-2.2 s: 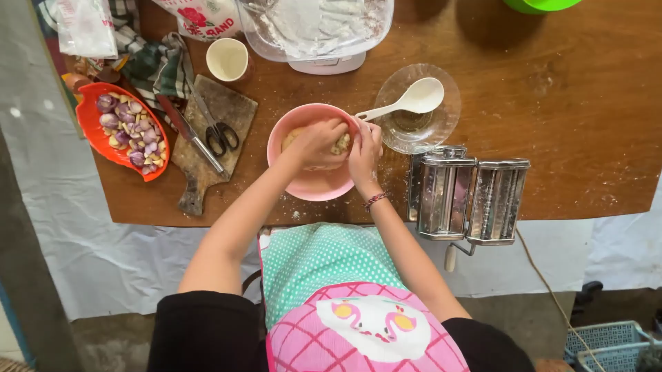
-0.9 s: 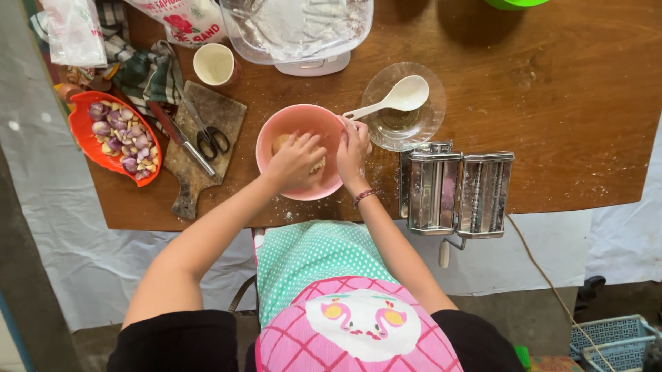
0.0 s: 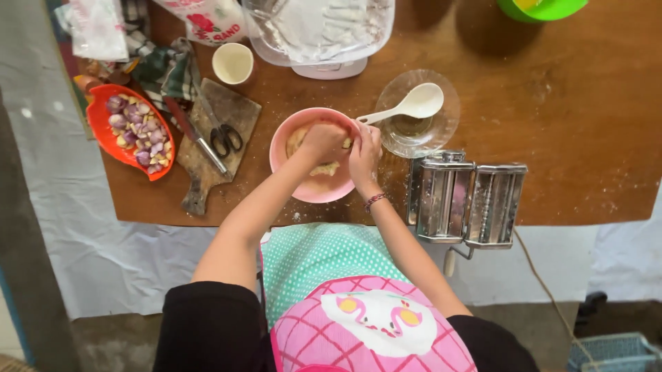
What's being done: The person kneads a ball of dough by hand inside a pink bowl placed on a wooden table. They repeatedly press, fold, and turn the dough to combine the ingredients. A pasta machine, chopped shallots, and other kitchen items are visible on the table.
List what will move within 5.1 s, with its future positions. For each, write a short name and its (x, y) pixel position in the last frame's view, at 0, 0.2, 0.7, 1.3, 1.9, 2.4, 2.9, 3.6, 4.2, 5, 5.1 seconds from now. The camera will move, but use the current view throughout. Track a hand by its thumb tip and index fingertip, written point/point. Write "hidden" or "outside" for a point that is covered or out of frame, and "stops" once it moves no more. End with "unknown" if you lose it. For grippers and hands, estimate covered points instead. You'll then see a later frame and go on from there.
ball of pale dough: (318, 151) (321, 152) (306, 170) (315, 153) (310, 161) (326, 166) (332, 181) (325, 159) (335, 184) (330, 167) (329, 165)
pink mixing bowl: (318, 155) (318, 155) (319, 158) (316, 162) (319, 163) (320, 163) (324, 164) (326, 159) (326, 168) (331, 160) (331, 160)
left hand: (352, 152)/(340, 140) (345, 153)/(334, 140) (346, 188)/(343, 158) (354, 156)/(345, 148) (272, 161)/(268, 160) (277, 165)/(279, 154) (282, 156)/(285, 142) (284, 154)/(286, 139) (284, 165)/(288, 144) (290, 161)/(284, 149) (289, 161)/(284, 148)
right hand: (357, 136)/(353, 122) (357, 138)/(353, 123) (356, 138)/(353, 124) (355, 142)/(351, 128) (313, 150)/(306, 138) (296, 190)/(300, 182) (314, 194)/(319, 180) (286, 147)/(298, 149) (311, 196)/(305, 173) (292, 161)/(302, 161) (291, 157)/(301, 157)

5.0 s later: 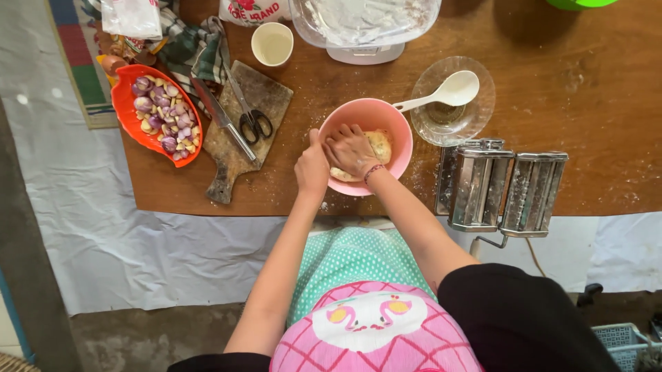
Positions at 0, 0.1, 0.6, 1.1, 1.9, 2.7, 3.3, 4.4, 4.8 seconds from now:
ball of pale dough: (362, 154) (361, 152) (352, 141) (371, 159) (357, 144) (357, 157) (358, 144) (361, 152) (359, 141)
right hand: (324, 147)/(332, 148) (322, 143)/(331, 144) (347, 118)/(344, 112) (335, 168)/(340, 160) (344, 104)/(346, 116) (334, 175)/(335, 150) (327, 136)/(337, 138) (332, 151)/(339, 145) (357, 125)/(364, 123)

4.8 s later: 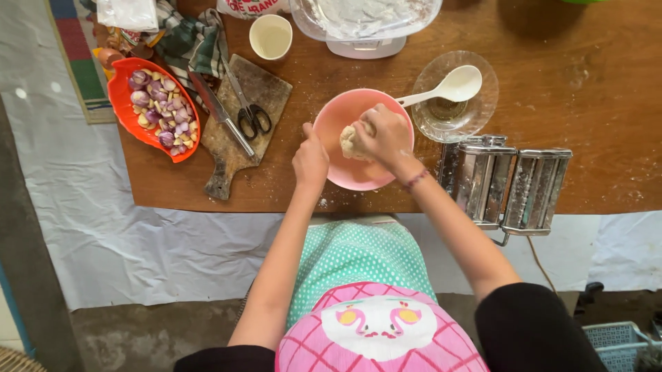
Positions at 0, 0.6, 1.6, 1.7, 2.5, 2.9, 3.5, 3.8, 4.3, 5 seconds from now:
ball of pale dough: (358, 142) (361, 155) (362, 160) (360, 153) (364, 163) (367, 152) (373, 135) (344, 146) (359, 126) (352, 137)
right hand: (355, 126)/(363, 123) (332, 166)/(341, 145) (342, 179)/(346, 152) (335, 170)/(342, 150) (362, 169)/(371, 160) (335, 163)/(339, 157) (382, 150)/(382, 134) (342, 170)/(347, 115) (355, 132)/(365, 119) (338, 156)/(356, 110)

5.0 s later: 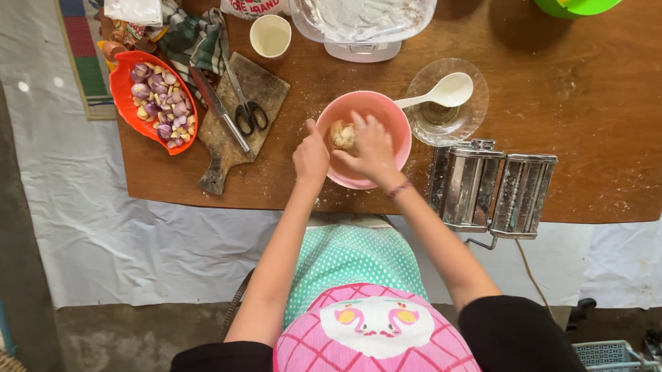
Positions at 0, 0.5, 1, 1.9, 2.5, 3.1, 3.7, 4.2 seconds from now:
ball of pale dough: (348, 136) (353, 138) (354, 147) (361, 156) (363, 151) (355, 150) stops
left hand: (318, 144)/(308, 124) (318, 147)/(308, 126) (321, 146)/(312, 124) (358, 149)/(353, 140) (356, 125)/(356, 134) (348, 154)/(351, 135) (354, 126)/(353, 130) (352, 151)/(344, 113)
right hand: (334, 154)/(352, 110) (342, 129)/(349, 123) (350, 160)/(373, 119) (364, 146)/(363, 137) (369, 131)/(368, 131) (348, 147)/(351, 134) (357, 130)/(359, 132) (345, 145)/(354, 124)

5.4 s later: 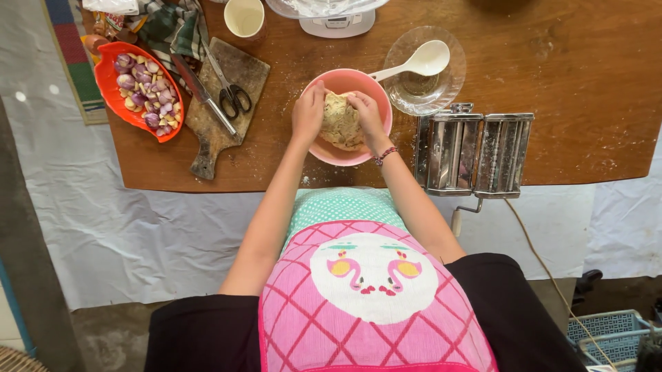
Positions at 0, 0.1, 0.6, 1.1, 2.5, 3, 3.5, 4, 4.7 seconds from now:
left hand: (323, 82)/(332, 94) (339, 94)/(337, 99) (339, 91)/(337, 98) (341, 113)/(335, 102) (327, 89)/(328, 88) (333, 114)/(330, 96) (329, 101)/(330, 99) (341, 155)/(334, 132) (337, 115)/(332, 119)
right hand: (347, 92)/(343, 95) (346, 90)/(341, 91) (346, 90)/(342, 100) (332, 103)/(336, 102) (349, 90)/(347, 90) (336, 119)/(340, 95) (346, 104)/(341, 95) (341, 159)/(332, 126) (352, 97)/(345, 93)

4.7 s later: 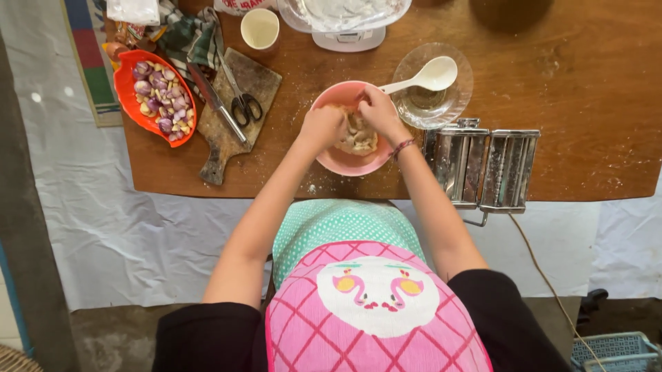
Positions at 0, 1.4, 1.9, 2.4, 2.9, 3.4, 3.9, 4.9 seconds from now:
ball of pale dough: (354, 133) (338, 128) (342, 135) (341, 132) (342, 140) (342, 147) (343, 141) (351, 142)
left hand: (345, 121)/(340, 125) (332, 97)/(330, 108) (334, 97)/(331, 106) (332, 97)/(328, 101) (322, 152)/(328, 117) (329, 141)/(338, 132) (304, 141)/(306, 140) (308, 132)/(309, 129)
right hand: (361, 104)/(354, 100) (335, 98)/(336, 105) (337, 94)/(341, 103) (333, 92)/(337, 100) (330, 109)/(338, 116) (339, 134)/(344, 130) (304, 141)/(316, 129) (322, 150)/(333, 148)

